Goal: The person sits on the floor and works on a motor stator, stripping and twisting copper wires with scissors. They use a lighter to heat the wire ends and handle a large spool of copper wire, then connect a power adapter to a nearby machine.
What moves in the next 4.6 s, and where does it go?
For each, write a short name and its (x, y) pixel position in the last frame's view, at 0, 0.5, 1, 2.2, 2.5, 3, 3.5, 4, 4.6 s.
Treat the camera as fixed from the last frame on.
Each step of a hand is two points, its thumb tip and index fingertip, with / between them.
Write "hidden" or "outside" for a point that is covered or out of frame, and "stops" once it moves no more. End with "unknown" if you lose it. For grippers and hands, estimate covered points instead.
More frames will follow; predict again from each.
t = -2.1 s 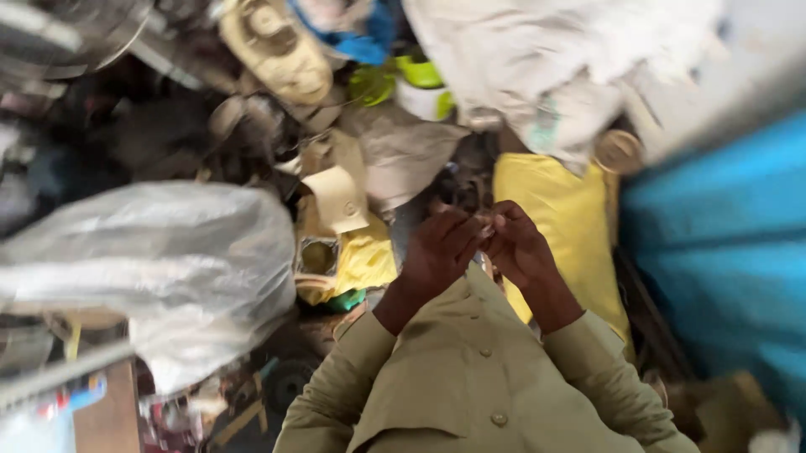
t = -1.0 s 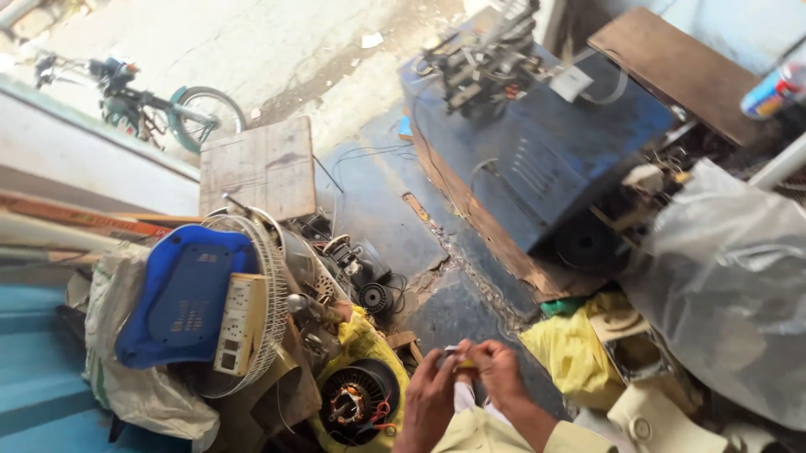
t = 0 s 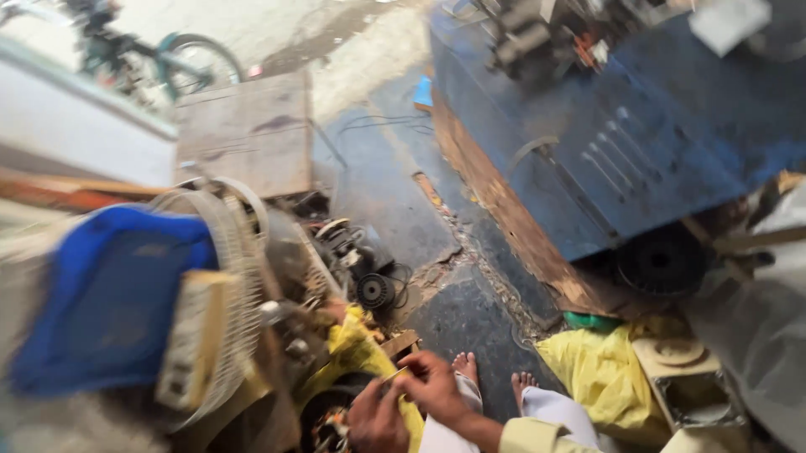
small yellow matchbox: (398, 376) (397, 425) outside outside outside outside outside outside outside
wooden matchstick: hidden hidden hidden hidden outside (328, 448) (325, 444) (321, 445) (319, 435)
right hand: (398, 378)/(401, 361) (406, 388)/(403, 374) outside/(396, 436) outside outside outside outside outside outside

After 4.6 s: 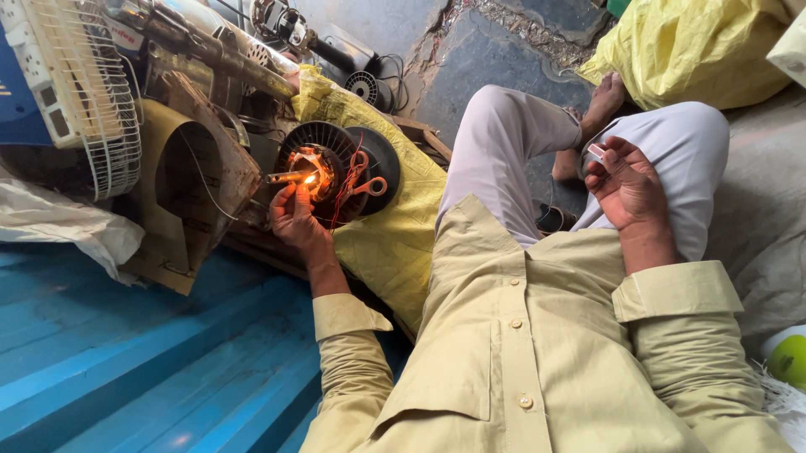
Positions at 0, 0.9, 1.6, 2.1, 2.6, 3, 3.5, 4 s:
small yellow matchbox: (597, 152) (732, 118) (654, 126) hidden hidden hidden hidden hidden
spool of copper wire: hidden hidden hidden hidden hidden (648, 95) (696, 122) (688, 131)
wooden matchstick: (306, 181) (281, 153) (289, 159) (300, 173) (295, 166) (305, 162) (321, 176) (317, 178)
left hand: (302, 188)/(292, 187) (280, 163)/(266, 165) (286, 165)/(271, 169) (293, 177)/(279, 181) (292, 170)/(276, 174) (302, 166)/(285, 172) (319, 187)/(307, 191) (314, 188)/(303, 193)
right hand: (610, 153)/(609, 141) (714, 139)/(744, 102) (684, 101)/(684, 84) unknown

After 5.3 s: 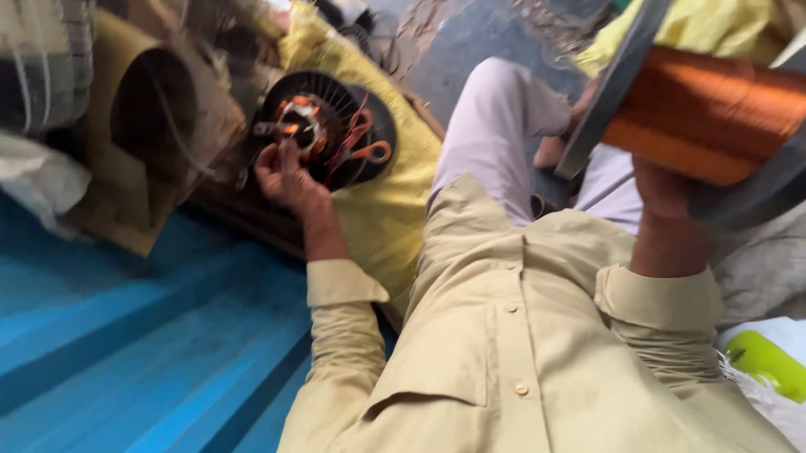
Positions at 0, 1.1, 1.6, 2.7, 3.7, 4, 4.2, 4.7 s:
spool of copper wire: (705, 116) (677, 86) (679, 79) (672, 87) (663, 96) (666, 95) (670, 97) (675, 98)
wooden matchstick: (288, 132) (294, 145) (297, 149) (310, 138) (311, 131) stops
left hand: (284, 142)/(269, 147) (292, 155)/(279, 159) (293, 155)/(279, 157) (304, 145)/(294, 155) (304, 137)/(294, 148) stops
right hand: (761, 107)/(661, 79) (755, 71)/(708, 36) (771, 69)/(728, 28) (733, 71)/(682, 42) (693, 74)/(609, 65) (684, 79)/(614, 52) (703, 70)/(620, 50) (705, 69)/(627, 55)

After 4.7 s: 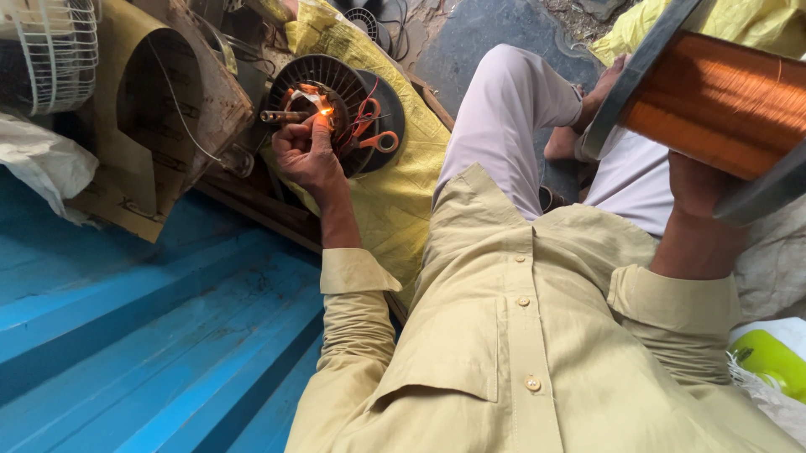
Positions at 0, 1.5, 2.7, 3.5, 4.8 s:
small yellow matchbox: hidden (690, 135) hidden (358, 212) (363, 204)
spool of copper wire: (715, 107) (555, 190) (549, 176) stops
orange-handled scissors: (371, 132) (371, 132) (359, 142) (412, 171) (412, 171)
thin red wire: (361, 120) (361, 120) (337, 160) (378, 169) (378, 169)
left hand: (318, 121)/(306, 132) (541, 165)/(549, 135) (332, 190)/(337, 192) (363, 223)/(353, 209) (351, 216)/(346, 211)
right hand: (754, 78)/(666, 57) (702, 144)/(728, 109) (338, 187)/(347, 173) (352, 187)/(356, 197) (357, 204)/(352, 197)

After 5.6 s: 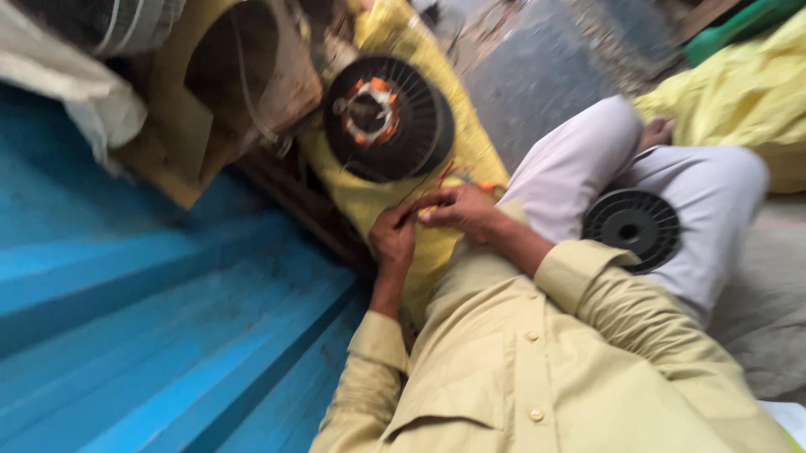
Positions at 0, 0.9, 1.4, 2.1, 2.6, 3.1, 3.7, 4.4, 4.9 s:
small yellow matchbox: (427, 213) (381, 231) (426, 216) (423, 223) (434, 215) (441, 196) (450, 195) (460, 173) hidden
wooden matchstick: hidden hidden hidden hidden (425, 224) (415, 201) (399, 202) (387, 193) (372, 185)
left hand: (413, 212)/(409, 200) (378, 204)/(376, 198) (416, 208)/(411, 205) (408, 219)/(403, 215) (415, 228)/(410, 225) (414, 211)/(410, 205) (394, 204)/(390, 198) (372, 196)/(370, 190) (364, 185)/(360, 180)
right hand: (428, 215)/(419, 204) (444, 192)/(447, 184) (430, 220)/(424, 204) (425, 218)/(418, 213) (431, 203)/(432, 207) (443, 190)/(443, 193) (454, 195)/(451, 186) (474, 149)/(471, 148) unknown

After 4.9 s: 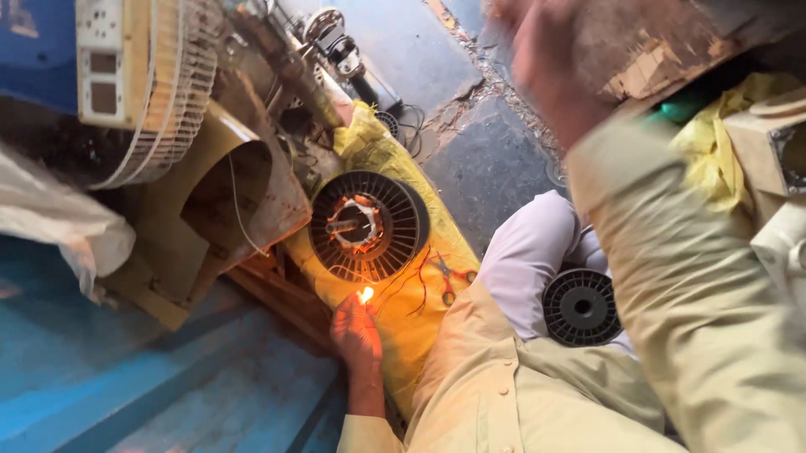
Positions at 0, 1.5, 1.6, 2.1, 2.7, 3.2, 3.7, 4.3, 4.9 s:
spool of copper wire: (582, 307) (607, 324) (608, 328) (613, 335) (662, 281) (667, 407) (739, 443) (684, 434) (668, 436)
wooden matchstick: (363, 298) (375, 247) (373, 250) (368, 248) (374, 231) (381, 219) (387, 224) stops
left hand: (355, 299)/(351, 295) (367, 257)/(348, 266) (366, 256)/(348, 266) (363, 257)/(346, 265) (367, 238)/(349, 244) (374, 228)/(356, 233) (381, 232)/(362, 237) stops

